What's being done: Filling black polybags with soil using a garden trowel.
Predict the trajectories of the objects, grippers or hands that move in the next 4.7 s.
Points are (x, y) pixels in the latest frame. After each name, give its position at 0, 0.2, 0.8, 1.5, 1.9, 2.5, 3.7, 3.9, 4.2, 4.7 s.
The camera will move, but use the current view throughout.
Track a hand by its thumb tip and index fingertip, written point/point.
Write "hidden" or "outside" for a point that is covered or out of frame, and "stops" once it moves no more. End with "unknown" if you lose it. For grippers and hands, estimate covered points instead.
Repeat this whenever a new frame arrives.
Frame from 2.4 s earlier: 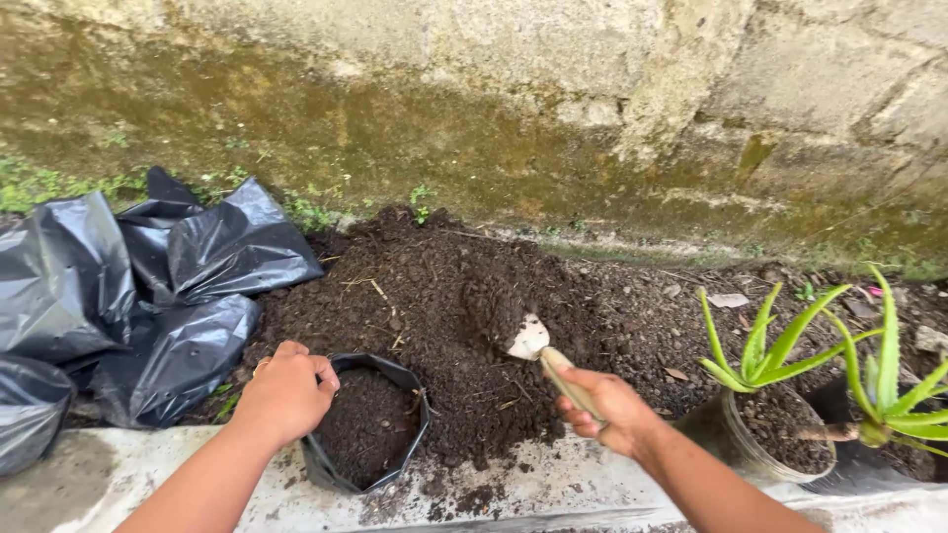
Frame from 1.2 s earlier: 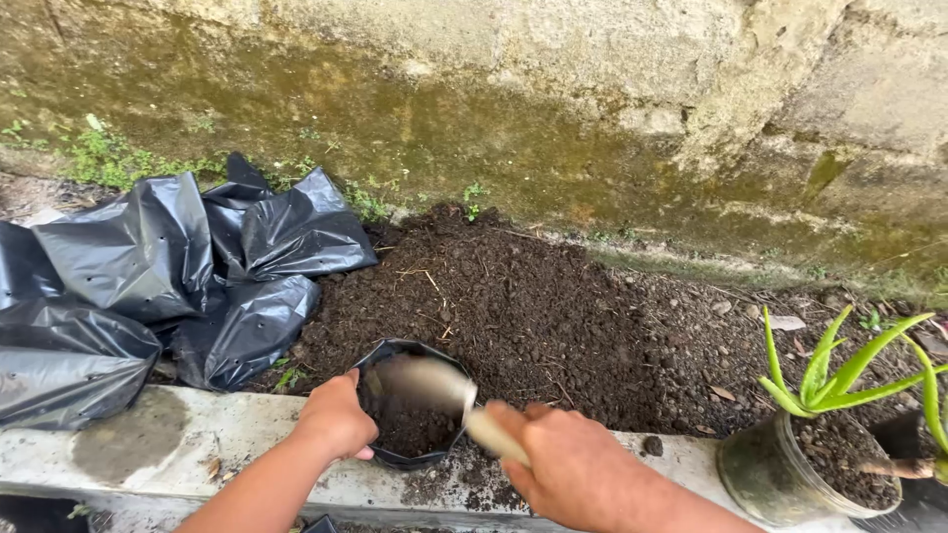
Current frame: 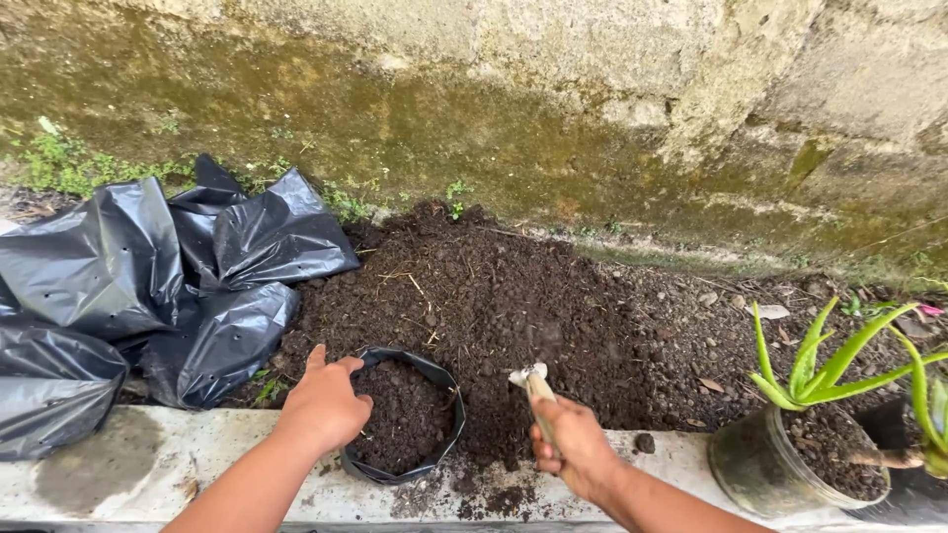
garden trowel with wooden handle: (530, 379) (536, 379) (519, 364) (444, 417) (464, 386) (456, 398) (444, 408) (432, 396) (496, 295) (519, 308)
left hand: (364, 404)/(355, 360) (365, 399)/(361, 364) (358, 400)/(359, 387) (346, 449)/(343, 405) (349, 453)/(335, 387) (346, 458)/(330, 385) (325, 426)/(310, 453) (323, 413)/(313, 421) (326, 382)/(305, 400) (331, 354)/(312, 383)
right hand: (536, 403)/(531, 409) (548, 402)/(538, 400) (569, 400)/(548, 398) (475, 455)/(464, 436) (508, 456)/(492, 387) (512, 445)/(481, 400) (519, 432)/(458, 405) (506, 413)/(443, 399) (554, 346)/(533, 305) (578, 355)/(531, 315)

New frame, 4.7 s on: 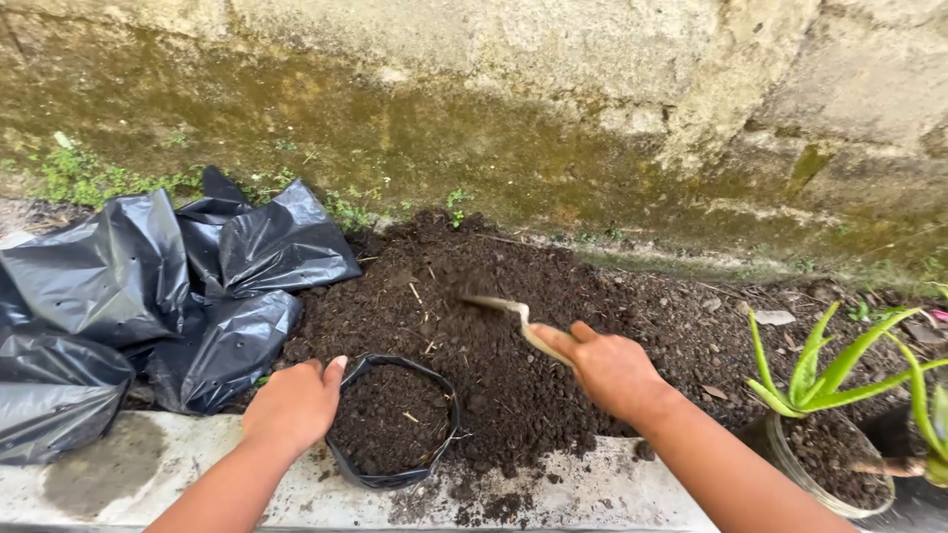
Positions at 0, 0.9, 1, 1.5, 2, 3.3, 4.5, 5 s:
garden trowel with wooden handle: (521, 315) (545, 395) (535, 387) (533, 357) (515, 375) (450, 401) (430, 379) (453, 396)
left hand: (337, 359)/(318, 387) (342, 347)/(326, 374) (342, 345)/(325, 376) (338, 336)/(322, 364) (339, 339)/(325, 358) (333, 373)/(335, 376) (306, 370)/(309, 357) (344, 407)/(317, 404)
right hand: (580, 362)/(534, 322) (539, 449)/(553, 417) (531, 430)/(532, 408) (559, 393)/(544, 387) (580, 409)/(552, 398) (525, 480)/(479, 407) (534, 416)/(463, 376) (498, 451)/(504, 410)

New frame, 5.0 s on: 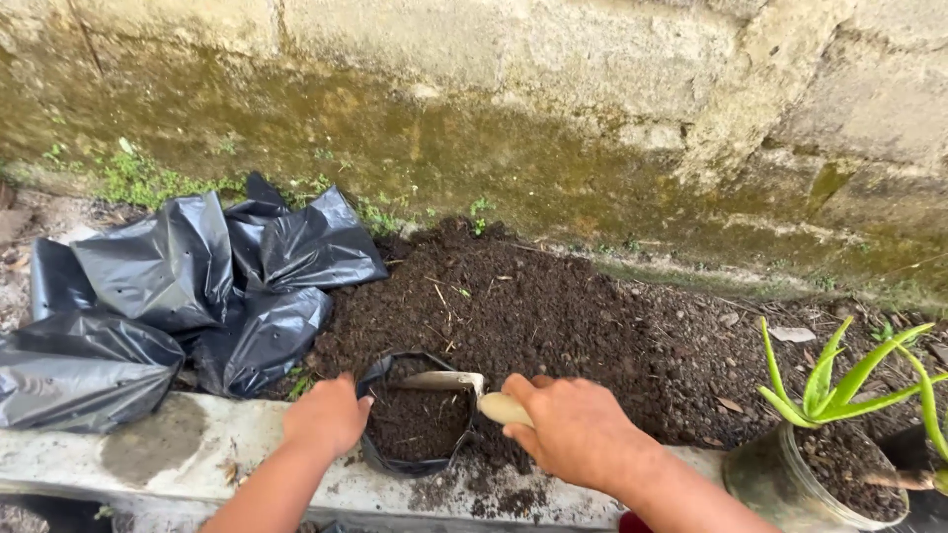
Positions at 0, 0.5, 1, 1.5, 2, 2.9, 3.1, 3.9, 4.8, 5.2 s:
garden trowel with wooden handle: (472, 389) (469, 388) (466, 389) (476, 392) (450, 394) (454, 396) (459, 392) (535, 282) (575, 162) (581, 202)
left hand: (369, 400)/(344, 396) (354, 387)/(344, 386) (362, 401)/(355, 392) (367, 414)/(368, 387) (358, 405)/(356, 375) (237, 291)/(234, 282) (200, 277)/(237, 311) (336, 340)/(318, 317) (355, 317)/(342, 296) (270, 270)/(316, 269)
right hand: (514, 442)/(521, 404) (502, 439)/(504, 401) (511, 445)/(497, 407) (514, 455)/(511, 410) (489, 455)/(479, 409) (492, 451)/(509, 414) (500, 445)/(504, 398) (555, 315)/(545, 325) (558, 210)/(575, 207) (571, 241)/(582, 250)

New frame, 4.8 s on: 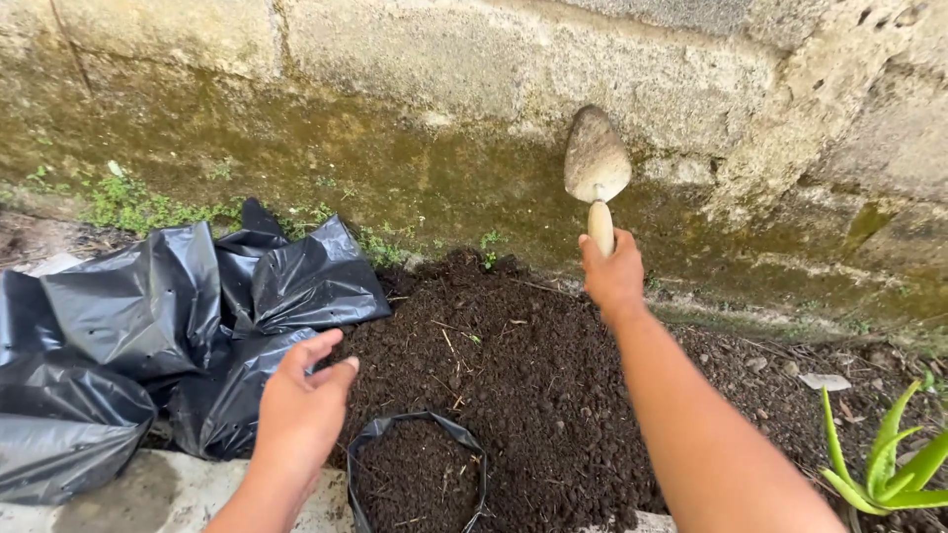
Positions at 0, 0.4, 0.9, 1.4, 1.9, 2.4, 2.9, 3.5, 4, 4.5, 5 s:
garden trowel with wooden handle: (598, 192) (605, 237) (551, 363) (532, 370) (518, 396) (496, 449) (531, 392) (595, 407) (522, 418) (542, 405) (535, 402)
open black polybag with soil: (418, 478) (418, 478) (418, 478) (418, 478) (418, 478) (427, 467) (424, 466) (426, 459) (421, 465) (431, 466) (422, 465)
left hand: (355, 364)/(340, 338) (258, 315)/(313, 309) (249, 300)/(313, 293) (390, 352)/(345, 283) (395, 370)/(373, 318) (361, 439)/(372, 424) (372, 436)/(376, 414) (387, 421)/(379, 394) (389, 398)/(375, 363) (361, 401)/(348, 369) (353, 431)/(328, 413)
right hand: (580, 244)/(597, 240) (593, 279)/(605, 288) (573, 408)/(564, 421) (558, 476)/(571, 441) (535, 492)/(558, 479) (540, 525)/(539, 463) (563, 465)/(572, 416) (622, 447)/(628, 441) (549, 438)/(543, 458) (571, 425)/(553, 441) (583, 423)/(562, 440)

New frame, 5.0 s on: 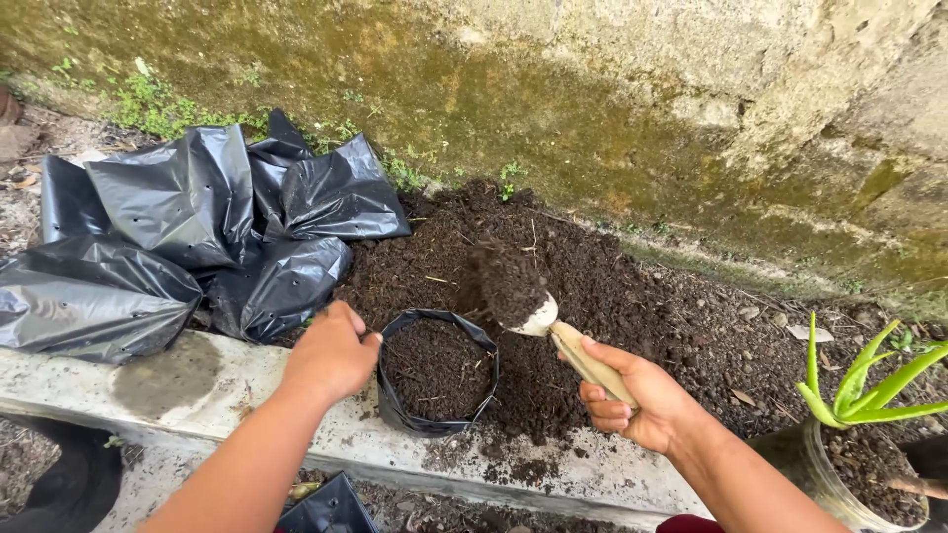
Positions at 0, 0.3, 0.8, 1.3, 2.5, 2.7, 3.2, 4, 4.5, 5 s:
garden trowel with wooden handle: (545, 323) (508, 364) (492, 359) (491, 370) (513, 368) (481, 391) (492, 353) (477, 357) (569, 279) (553, 299)
left hand: (374, 335)/(350, 319) (395, 375)/(362, 404) (392, 364)/(384, 366) (383, 365)/(353, 381) (377, 374)/(364, 385) (374, 374)/(365, 386) (373, 357)/(360, 363) (370, 337)/(355, 333) (373, 342)/(348, 341) (368, 342)/(344, 348)
right hand: (589, 343)/(567, 358) (564, 383)/(549, 395) (522, 403)/(533, 385) (526, 421)/(531, 388) (560, 427)/(545, 380) (515, 447)/(513, 405) (527, 412)/(520, 362) (525, 417)/(510, 366) (580, 308)/(581, 329) (526, 354)/(542, 354)

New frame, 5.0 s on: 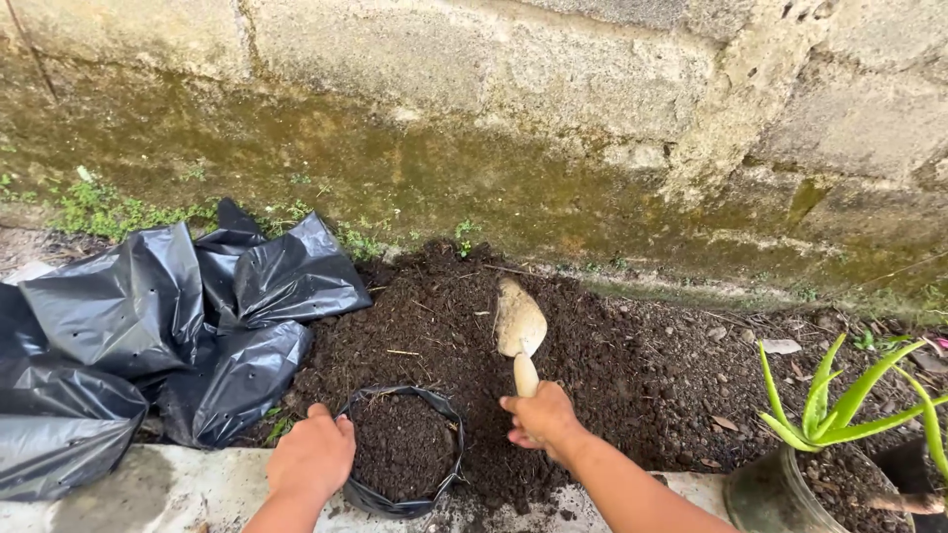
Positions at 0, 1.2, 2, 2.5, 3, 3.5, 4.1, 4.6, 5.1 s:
garden trowel with wooden handle: (521, 346) (573, 291) (546, 337) (579, 322) (565, 370) (577, 370) (551, 382) (565, 343) (570, 379)
open black polybag with soil: (401, 450) (490, 372) (488, 375) (493, 375) (485, 379) stops
left hand: (340, 418)/(317, 427) (439, 348)/(432, 363) (446, 348)/(416, 347) (450, 350)/(421, 340) (459, 379)/(455, 413) (449, 369)/(457, 383) (447, 372)/(452, 380) (452, 375)/(453, 384) (453, 374)/(456, 390)
right hand: (501, 406)/(518, 403) (539, 358)/(553, 348) (549, 374)/(556, 362) (604, 360)/(603, 349) (601, 422)/(596, 394) (629, 425)/(611, 372) (603, 437)/(590, 392) (603, 396)/(600, 352) (619, 428)/(599, 377)

